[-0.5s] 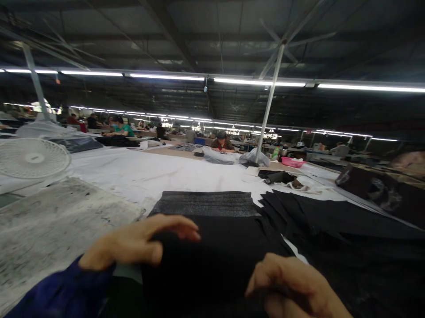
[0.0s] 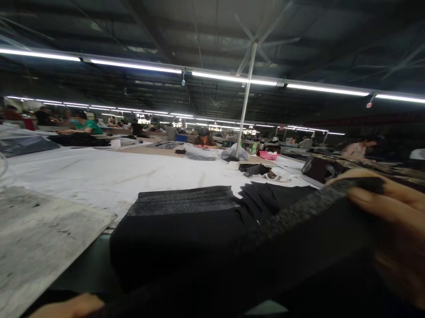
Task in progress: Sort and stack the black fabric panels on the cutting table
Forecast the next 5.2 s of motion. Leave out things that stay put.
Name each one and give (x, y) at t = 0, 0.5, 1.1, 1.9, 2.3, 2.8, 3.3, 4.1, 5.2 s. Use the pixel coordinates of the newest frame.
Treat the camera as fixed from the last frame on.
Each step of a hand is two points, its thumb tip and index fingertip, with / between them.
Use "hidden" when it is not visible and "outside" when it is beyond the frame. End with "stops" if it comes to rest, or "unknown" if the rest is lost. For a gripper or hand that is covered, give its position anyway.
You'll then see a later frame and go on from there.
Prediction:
black fabric panel: hidden (184, 257) (186, 250) (183, 251) (182, 255) (184, 252) (181, 256) (192, 262) (182, 273)

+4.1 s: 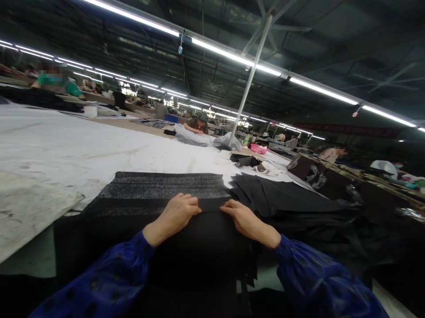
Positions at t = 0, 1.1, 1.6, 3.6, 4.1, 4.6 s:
black fabric panel: (176, 252) (164, 265) (149, 269) (215, 250) (196, 263) (183, 267)
left hand: (198, 210)/(200, 215) (154, 214)/(163, 216) (123, 217)/(139, 217) (172, 211)/(173, 216) (170, 216)/(172, 220) (151, 223)/(154, 226)
right hand: (233, 215)/(217, 210) (204, 218)/(182, 215) (183, 217)/(156, 216) (263, 178)/(264, 181) (192, 221)/(180, 216) (196, 223)/(174, 219)

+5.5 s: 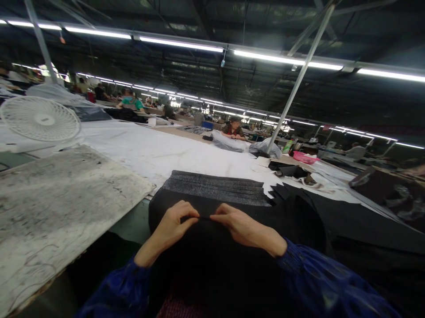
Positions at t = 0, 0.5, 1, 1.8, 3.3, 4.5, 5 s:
black fabric panel: (229, 265) (229, 263) (228, 265) (258, 251) (406, 218) outside outside
left hand: (196, 218)/(198, 219) (194, 217)/(195, 215) (193, 215)/(193, 221) (202, 218)/(194, 215) (203, 212)/(199, 213) (261, 209)/(264, 201) (266, 201)/(270, 198)
right hand: (226, 223)/(208, 224) (227, 225)/(204, 220) (227, 224)/(200, 219) (267, 203)/(265, 185) outside (275, 211)/(272, 210) (276, 210)/(275, 209)

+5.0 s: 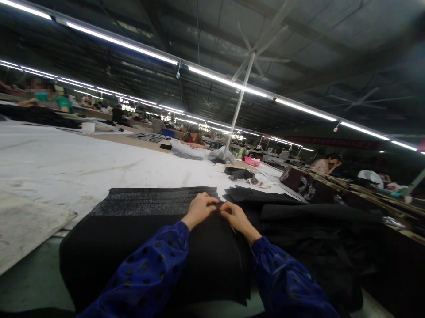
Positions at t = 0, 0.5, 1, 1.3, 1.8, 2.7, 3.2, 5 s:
black fabric panel: (159, 254) (160, 249) (159, 249) (158, 250) (163, 247) (166, 249) (163, 248) (138, 284)
left hand: (215, 206)/(218, 202) (217, 199)/(218, 201) (218, 202)/(219, 203) (218, 198)/(220, 197) (214, 186)/(215, 186) (220, 211)/(222, 214) (220, 213)/(222, 217) (210, 285)/(209, 289)
right hand: (223, 213)/(222, 212) (227, 210)/(226, 209) (228, 211)/(226, 211) (229, 205)/(228, 205) (230, 205)/(228, 205) (227, 207)/(227, 204) (227, 206)/(227, 203) (206, 289)/(204, 238)

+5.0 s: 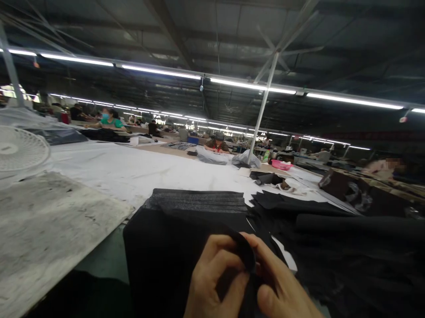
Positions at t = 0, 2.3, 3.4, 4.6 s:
black fabric panel: (186, 265) (191, 265) (194, 257) (193, 257)
left hand: (246, 275)/(245, 279) (143, 218)/(146, 215) (237, 220)/(240, 221) (235, 222)/(239, 227)
right hand: (244, 277)/(237, 235) (242, 222)/(238, 218) (253, 220)/(247, 220) (250, 221)/(247, 225)

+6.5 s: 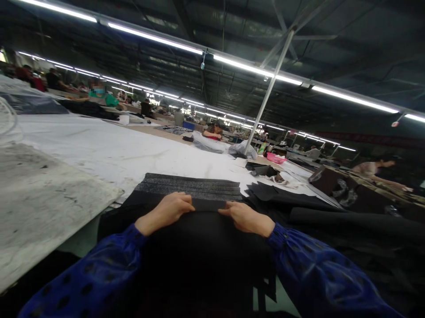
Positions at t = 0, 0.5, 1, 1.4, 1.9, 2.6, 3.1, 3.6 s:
black fabric panel: (189, 256) (188, 253) (175, 259) (172, 258) (173, 251) (184, 251) (183, 253) (235, 254)
left hand: (192, 208)/(197, 214) (182, 210)/(189, 215) (155, 208)/(167, 212) (140, 204)/(149, 208) (127, 209)/(142, 208) (134, 209)/(140, 205) (134, 209)/(140, 206) (172, 209)/(173, 214)

